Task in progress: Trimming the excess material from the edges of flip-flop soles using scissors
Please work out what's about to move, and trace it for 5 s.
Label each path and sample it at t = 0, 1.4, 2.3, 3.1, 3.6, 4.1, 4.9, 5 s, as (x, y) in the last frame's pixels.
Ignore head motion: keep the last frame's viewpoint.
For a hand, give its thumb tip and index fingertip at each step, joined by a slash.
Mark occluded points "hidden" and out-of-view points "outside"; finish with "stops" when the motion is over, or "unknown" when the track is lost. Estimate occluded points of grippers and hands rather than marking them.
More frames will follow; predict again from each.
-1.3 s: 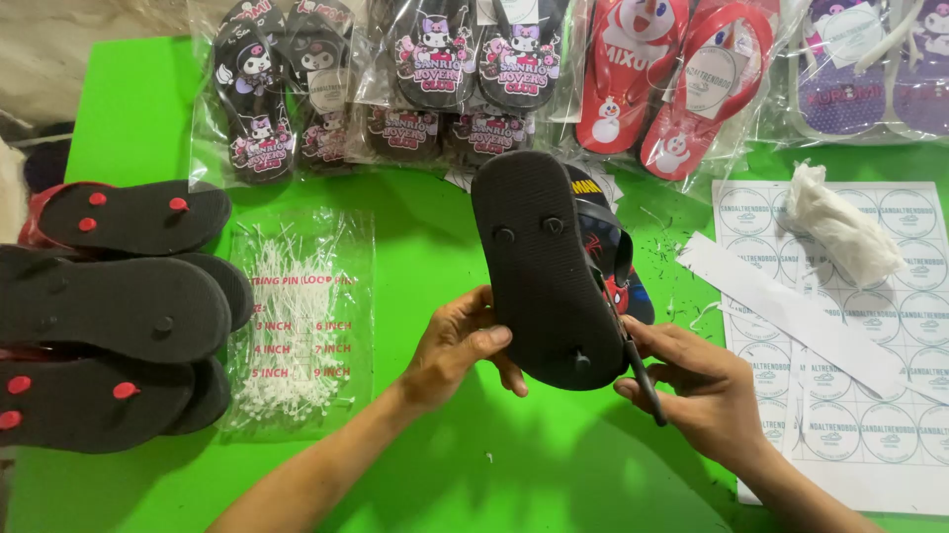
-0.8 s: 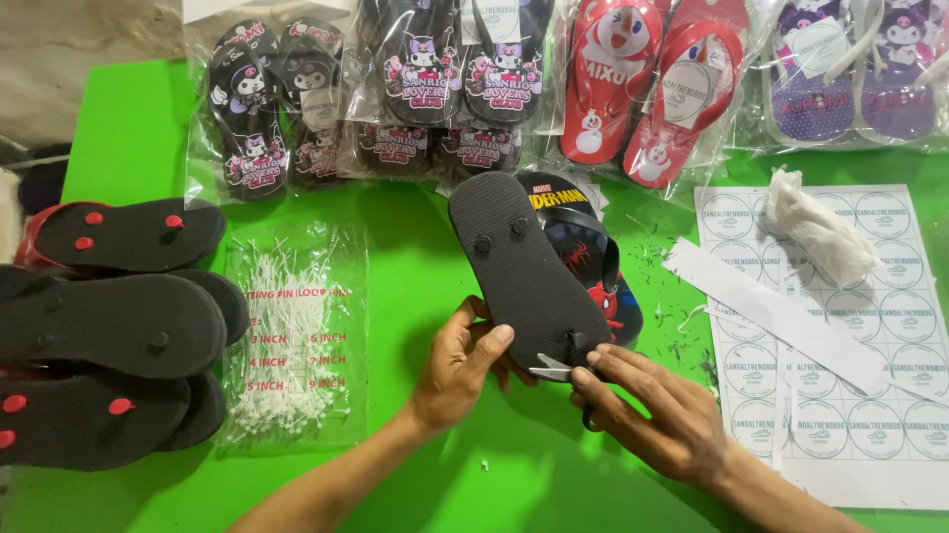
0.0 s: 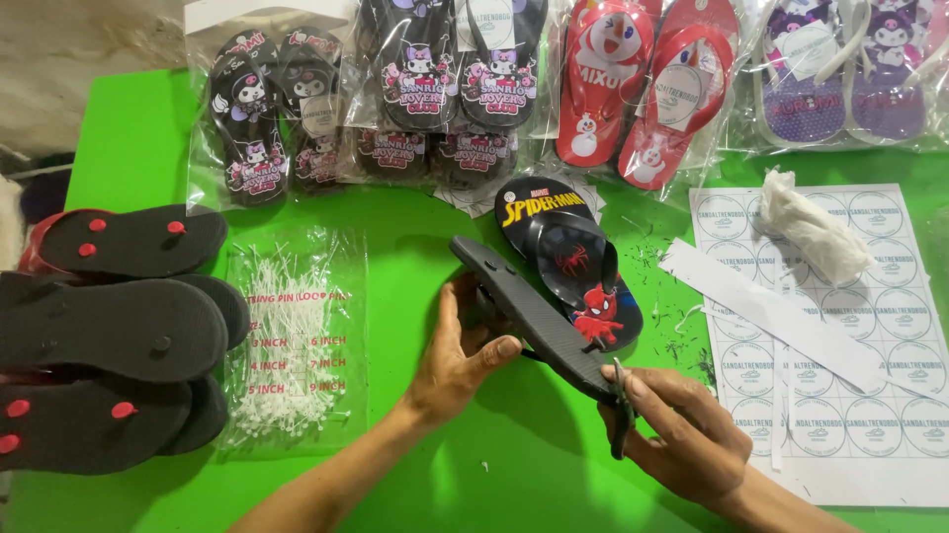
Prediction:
black Spider-Man flip-flop: (537, 318) (476, 303) (471, 315) (487, 325) (491, 329) (495, 333) (506, 347) (507, 348)
black-handled scissors: (620, 403) (581, 397) (582, 373) (581, 380) (585, 382) (585, 390) stops
left hand: (513, 340)/(481, 275) (509, 343)/(467, 268) (497, 317)/(465, 275) (512, 333)/(487, 294) (513, 339)/(489, 294) (519, 343)/(494, 296) (530, 360)/(506, 308) (530, 360)/(508, 311)
right hand: (609, 398)/(629, 380) (581, 427)/(578, 375) (585, 396)/(575, 355) (581, 404)/(577, 358) (587, 406)/(578, 360) (597, 417)/(578, 369) stops

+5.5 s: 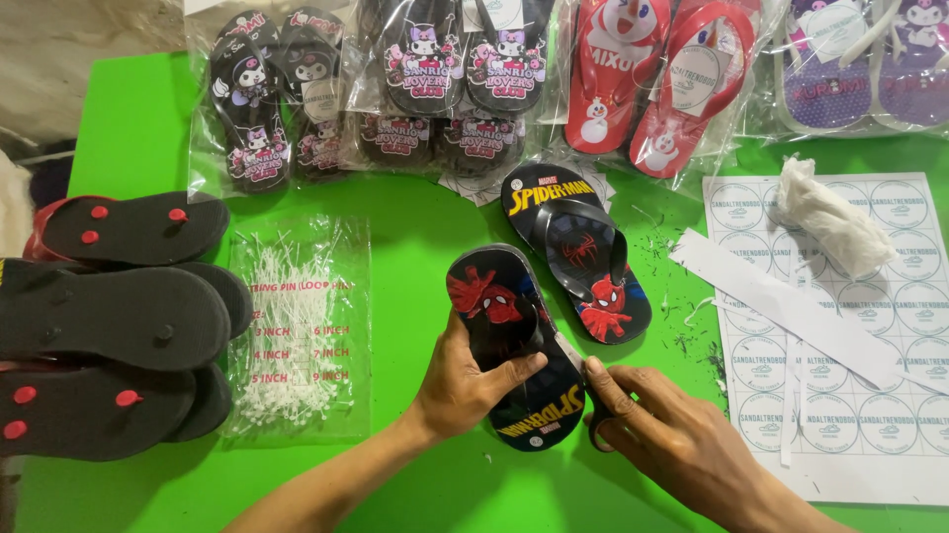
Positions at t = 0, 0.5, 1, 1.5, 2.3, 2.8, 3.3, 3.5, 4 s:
black Spider-Man flip-flop: (516, 346) (519, 351) (521, 352) (522, 353) (530, 361) (541, 373) (548, 382) (548, 383) (554, 388)
left hand: (539, 359)/(516, 304) (543, 365)/(514, 309) (543, 367)/(517, 311) (545, 369)/(518, 310) (553, 381)/(529, 314) (562, 396)/(543, 320) (569, 406)/(549, 323) (569, 404)/(554, 325) (573, 413)/(562, 331)
right hand: (601, 418)/(590, 368) (601, 424)/(589, 370) (602, 427)/(592, 370) (595, 431)/(590, 371) (597, 430)/(595, 371) (599, 435)/(602, 365) (601, 430)/(606, 364) (611, 430)/(610, 363) (604, 431)/(613, 359)

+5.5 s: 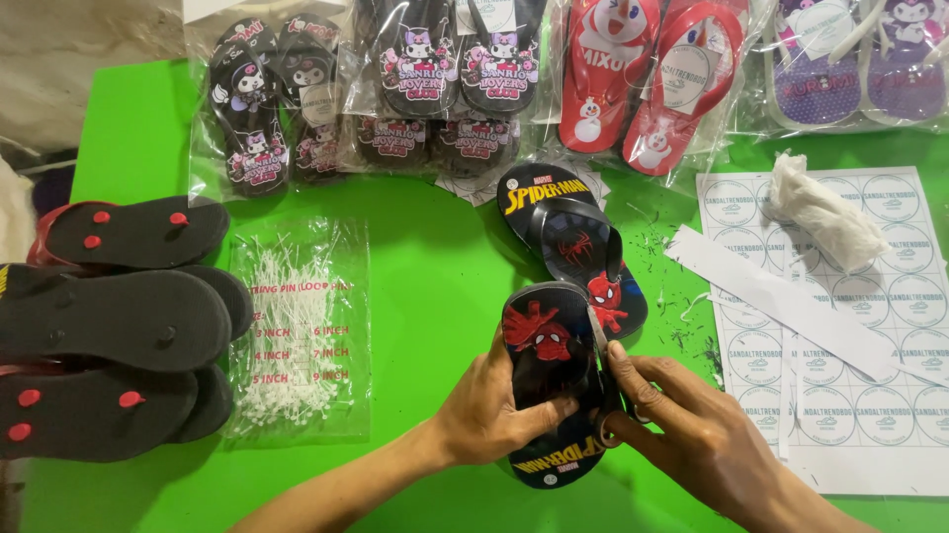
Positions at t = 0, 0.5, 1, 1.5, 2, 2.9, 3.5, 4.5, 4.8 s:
black Spider-Man flip-flop: (553, 385) (557, 389) (548, 387) (535, 364) (498, 295) (494, 287) (493, 291) (492, 295) (495, 300)
black-handled scissors: (609, 376) (619, 373) (633, 368) (631, 362) (599, 387) (587, 390) stops
left hand: (576, 403)/(559, 321) (578, 414)/(568, 329) (565, 413)/(560, 330) (543, 386)/(535, 304) (513, 326)/(478, 271) (500, 335)/(467, 236) (504, 344)/(482, 250) (510, 354)/(482, 254) (517, 358)/(487, 258)
right hand: (610, 416)/(610, 352) (617, 418)/(619, 351) (639, 416)/(628, 343) (637, 407)/(624, 335) (605, 431)/(587, 359) (596, 419)/(583, 372) (598, 428)/(579, 384) stops

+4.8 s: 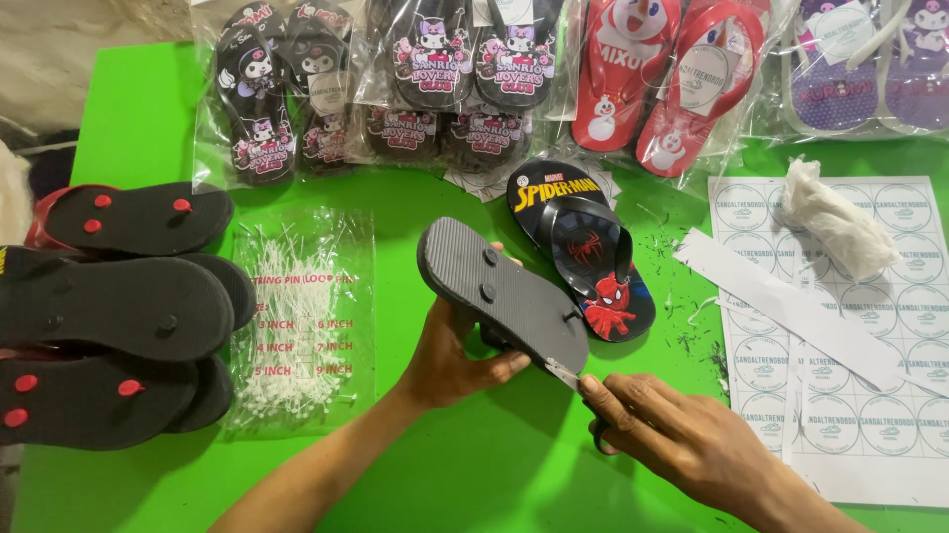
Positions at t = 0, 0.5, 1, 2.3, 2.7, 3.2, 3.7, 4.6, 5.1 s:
black Spider-Man flip-flop: (503, 298) (506, 303) (508, 304) (519, 315) (523, 317) stops
left hand: (523, 357)/(496, 255) (526, 364)/(502, 263) (528, 365)/(508, 268) (540, 380)/(526, 293) (544, 385)/(533, 300) (545, 388)/(478, 251) (542, 381)/(484, 244) (551, 396)/(493, 259) (544, 390)/(485, 243)

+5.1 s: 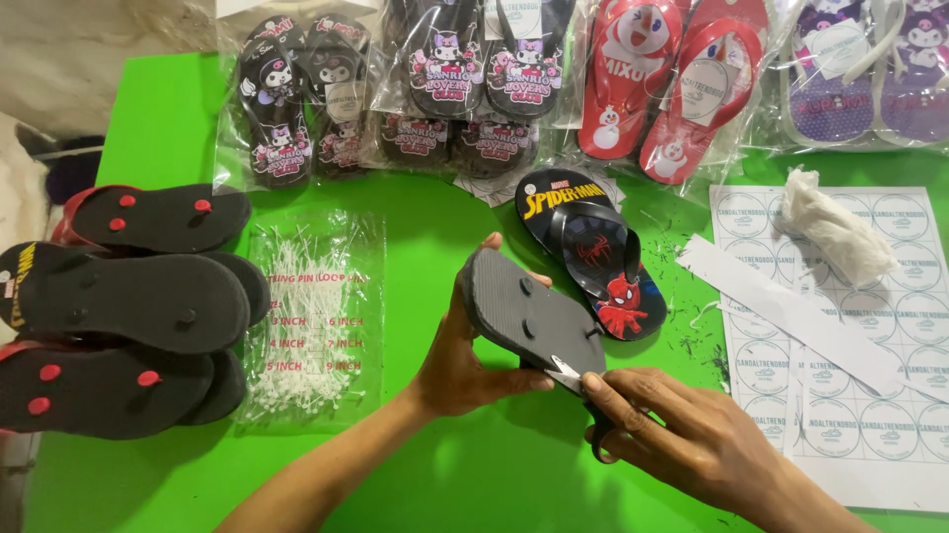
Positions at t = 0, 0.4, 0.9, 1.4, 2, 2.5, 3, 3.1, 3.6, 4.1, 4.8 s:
black-handled scissors: (590, 397) (586, 395) (590, 384) (583, 381) (578, 379) (578, 381) (573, 379) stops
left hand: (547, 384)/(492, 243) (545, 377)/(481, 237) (550, 355)/(470, 220) (537, 360)/(465, 230) (534, 365)/(463, 236) (540, 372)/(467, 240) (541, 371)/(470, 241) (541, 369)/(470, 238) (543, 374)/(474, 244) stops
right hand: (601, 438)/(592, 383) (601, 435)/(582, 380) (594, 414)/(581, 359) (593, 413)/(572, 356) (592, 419)/(568, 362) (591, 424)/(569, 367) (587, 420)/(566, 363) (587, 421)/(567, 366) (582, 418)/(564, 362) (576, 419)/(561, 362) (576, 410)/(561, 355)

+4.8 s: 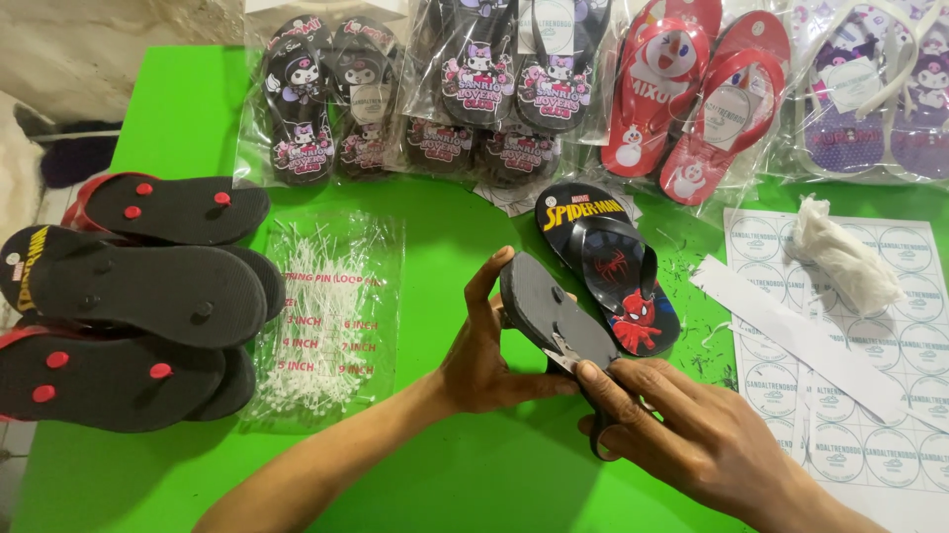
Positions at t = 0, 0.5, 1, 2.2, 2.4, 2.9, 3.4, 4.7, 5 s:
black Spider-Man flip-flop: (558, 323) (557, 322) (559, 322) (563, 321) (563, 323) (565, 324) (545, 317) (525, 305) (529, 302)
left hand: (568, 389)/(508, 255) (568, 387)/(506, 255) (570, 388)/(508, 255) (572, 385)/(513, 257) (570, 385)/(513, 258) (573, 383)/(514, 262) (558, 373)/(495, 275) (560, 364)/(520, 255) (567, 376)/(520, 271)
right hand: (597, 423)/(588, 368) (601, 428)/(587, 377) (600, 436)/(583, 371) (609, 436)/(593, 374) (610, 438)/(590, 372) (607, 432)/(589, 370) (589, 440)/(581, 386) stops

